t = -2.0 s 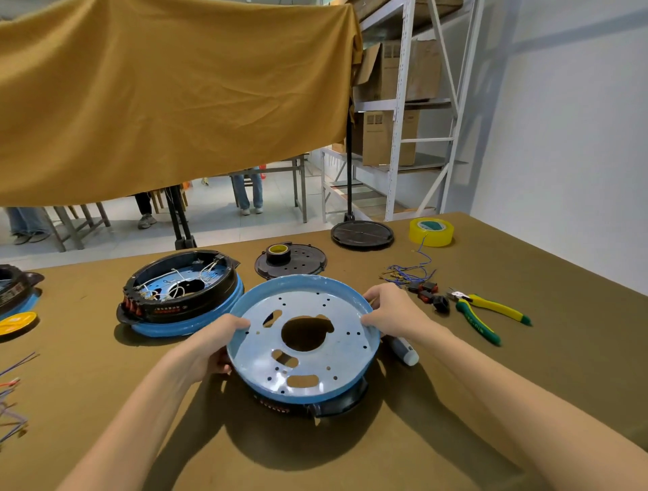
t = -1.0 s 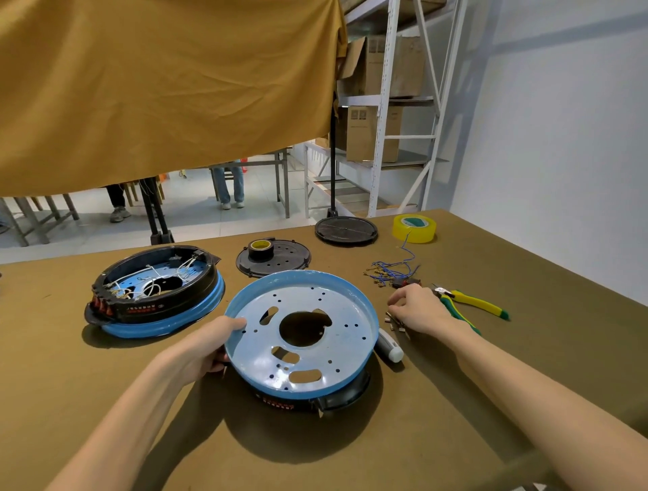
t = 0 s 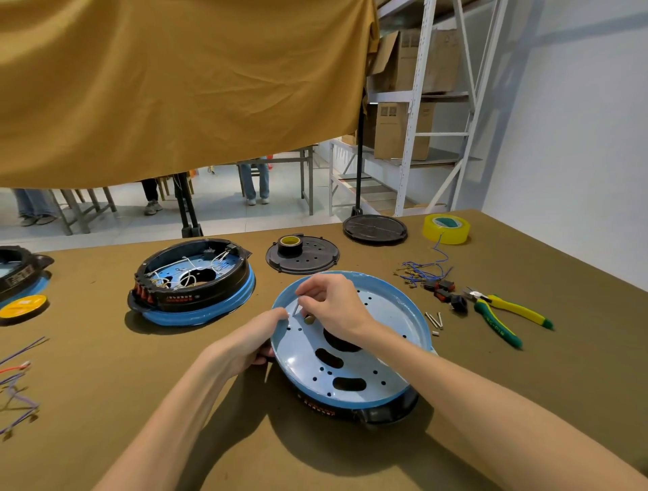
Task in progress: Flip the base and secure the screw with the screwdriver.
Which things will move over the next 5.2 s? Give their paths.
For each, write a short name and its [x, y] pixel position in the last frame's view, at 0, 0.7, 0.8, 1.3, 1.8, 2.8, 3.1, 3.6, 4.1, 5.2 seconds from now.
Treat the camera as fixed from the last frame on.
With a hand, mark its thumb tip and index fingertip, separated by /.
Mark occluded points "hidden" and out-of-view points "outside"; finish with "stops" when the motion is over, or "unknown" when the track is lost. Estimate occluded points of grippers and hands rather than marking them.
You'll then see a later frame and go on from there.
long silver screw: [297, 309] [281, 314] [280, 316] [275, 316] [270, 316] [266, 319] [268, 318] hidden hidden hidden
left hand: [287, 315]/[288, 333] [275, 287]/[294, 325] [276, 291]/[292, 332] [277, 297]/[287, 346] [275, 296]/[288, 343] [275, 298]/[287, 343] [276, 298]/[287, 344] [274, 299]/[288, 343] [275, 299]/[286, 344] [273, 299]/[280, 354]
right hand: [305, 296]/[299, 293] [294, 305]/[285, 295] [294, 308]/[285, 302] [283, 312]/[283, 310] [288, 313]/[281, 314] [284, 319]/[283, 311] [286, 317]/[284, 315] [285, 317]/[283, 315] [286, 316]/[284, 314] [281, 319]/[287, 320]

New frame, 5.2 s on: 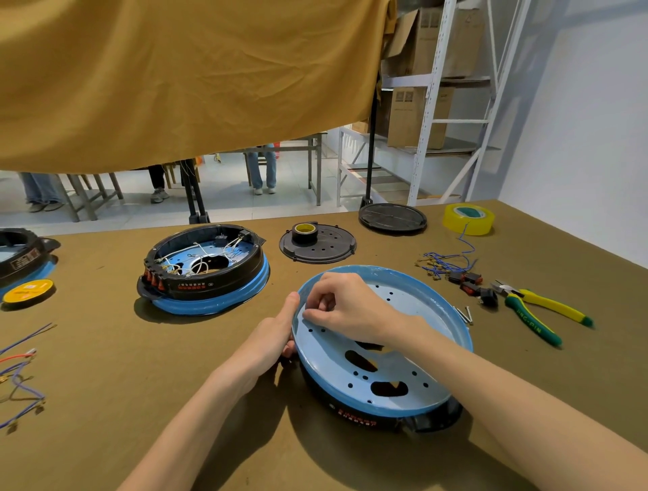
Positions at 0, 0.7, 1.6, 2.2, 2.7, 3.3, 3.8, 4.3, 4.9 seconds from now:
round blue and black base: [383, 346] [380, 343] [357, 332] [348, 330] [382, 343] [385, 347] stops
gray-handled screwdriver: hidden hidden [457, 347] [446, 291] [407, 229] [359, 236] [354, 236] [353, 237] [358, 240]
left hand: [292, 289]/[301, 347] [297, 287]/[306, 325] [278, 283]/[294, 304] [274, 281]/[285, 300] [304, 294]/[315, 332] [303, 298]/[318, 336] stops
right hand: [302, 310]/[308, 311] [301, 303]/[309, 305] [440, 289]/[442, 302] [444, 288]/[453, 304] [415, 198]/[410, 221] [357, 203]/[357, 222] [349, 206]/[351, 222] [350, 204]/[353, 221] [354, 209]/[356, 223]

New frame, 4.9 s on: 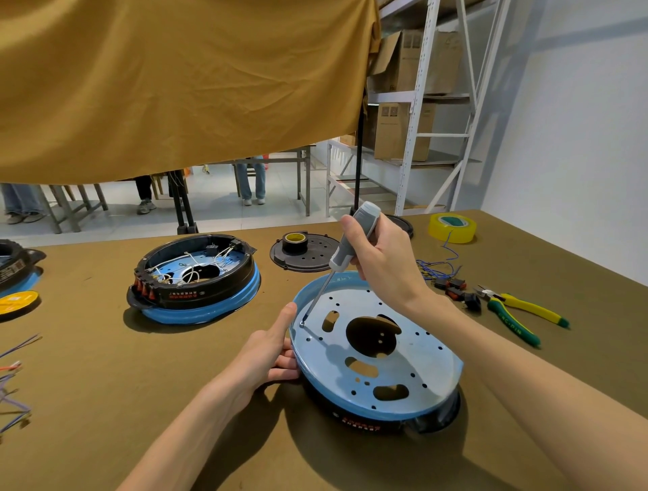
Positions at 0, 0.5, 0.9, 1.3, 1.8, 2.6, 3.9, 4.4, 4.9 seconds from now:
gray-handled screwdriver: [347, 247] [319, 247] [313, 246] [310, 249] [312, 253] stops
right hand: [343, 217]/[345, 230] [303, 232]/[314, 224] [296, 237]/[294, 219] [294, 231]/[298, 213] [289, 233]/[307, 213] [281, 226]/[298, 207] [293, 238]/[299, 217] [305, 247]/[301, 212] [299, 242]/[301, 211]

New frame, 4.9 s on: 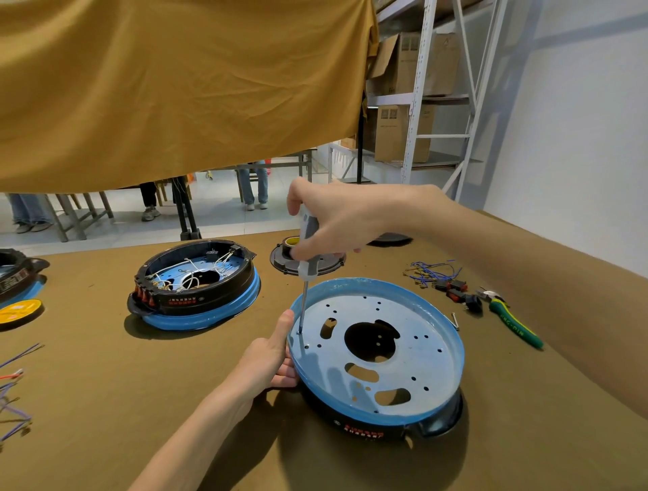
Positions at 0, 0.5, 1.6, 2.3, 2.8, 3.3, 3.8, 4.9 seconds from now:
left hand: [287, 306]/[306, 344] [286, 307]/[305, 344] [289, 310]/[306, 345] [293, 306]/[301, 353] [297, 314]/[301, 359] [298, 316]/[300, 360] [298, 316]/[301, 361] [301, 318]/[303, 365]
right hand: [294, 246]/[297, 215] [281, 248]/[286, 208] [283, 241]/[295, 224] [291, 241]/[292, 205] [294, 240]/[299, 219] [292, 247]/[296, 226] [296, 246]/[319, 232] [301, 254]/[303, 234]

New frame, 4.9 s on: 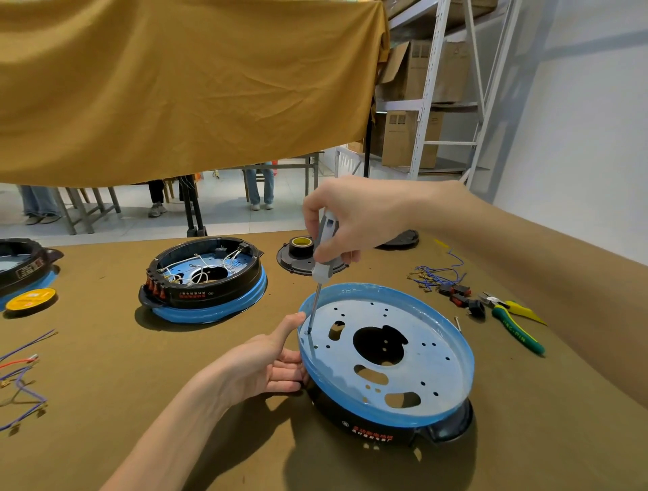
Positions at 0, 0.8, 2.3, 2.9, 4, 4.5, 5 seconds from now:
round blue and black base: [386, 361] [388, 369] [388, 360] [333, 281] [361, 335] stops
gray-handled screwdriver: [324, 260] [325, 261] [383, 230] [471, 312] [477, 375] stops
left hand: [308, 314]/[308, 361] [308, 315]/[307, 361] [323, 331]/[313, 342] [323, 250]/[307, 215] [386, 402]/[387, 346] [383, 372]/[367, 349] [364, 372]/[367, 341]
right hand: [312, 252]/[314, 233] [301, 248]/[316, 232] [371, 234]/[388, 222] [434, 304]/[449, 312] [441, 328]/[441, 325] [409, 306]/[408, 302] [392, 311]/[388, 309]

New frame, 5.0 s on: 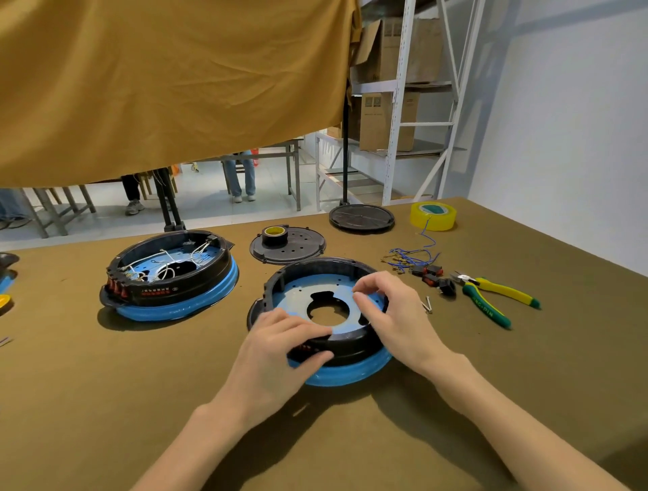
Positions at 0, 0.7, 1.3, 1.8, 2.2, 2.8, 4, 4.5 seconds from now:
round blue and black base: [324, 321] [329, 323] [329, 323] [329, 324] [329, 324] [329, 324] [348, 293] [330, 307]
small metal nut: hidden [341, 328] [336, 339] [342, 341] [341, 342] [344, 342] hidden hidden
left hand: [328, 358]/[331, 327] [326, 358]/[321, 334] [336, 359]/[331, 336] [336, 360]/[330, 336] [337, 357]/[337, 335] [340, 365]/[340, 332] [350, 347]/[333, 269] [285, 250]/[268, 271]
right hand: [357, 295]/[353, 293] [345, 329]/[339, 324] [343, 339]/[339, 332] [352, 338]/[342, 328] [349, 339]/[343, 335] [359, 332]/[349, 330] [370, 309]/[363, 250] [377, 254]/[386, 231]

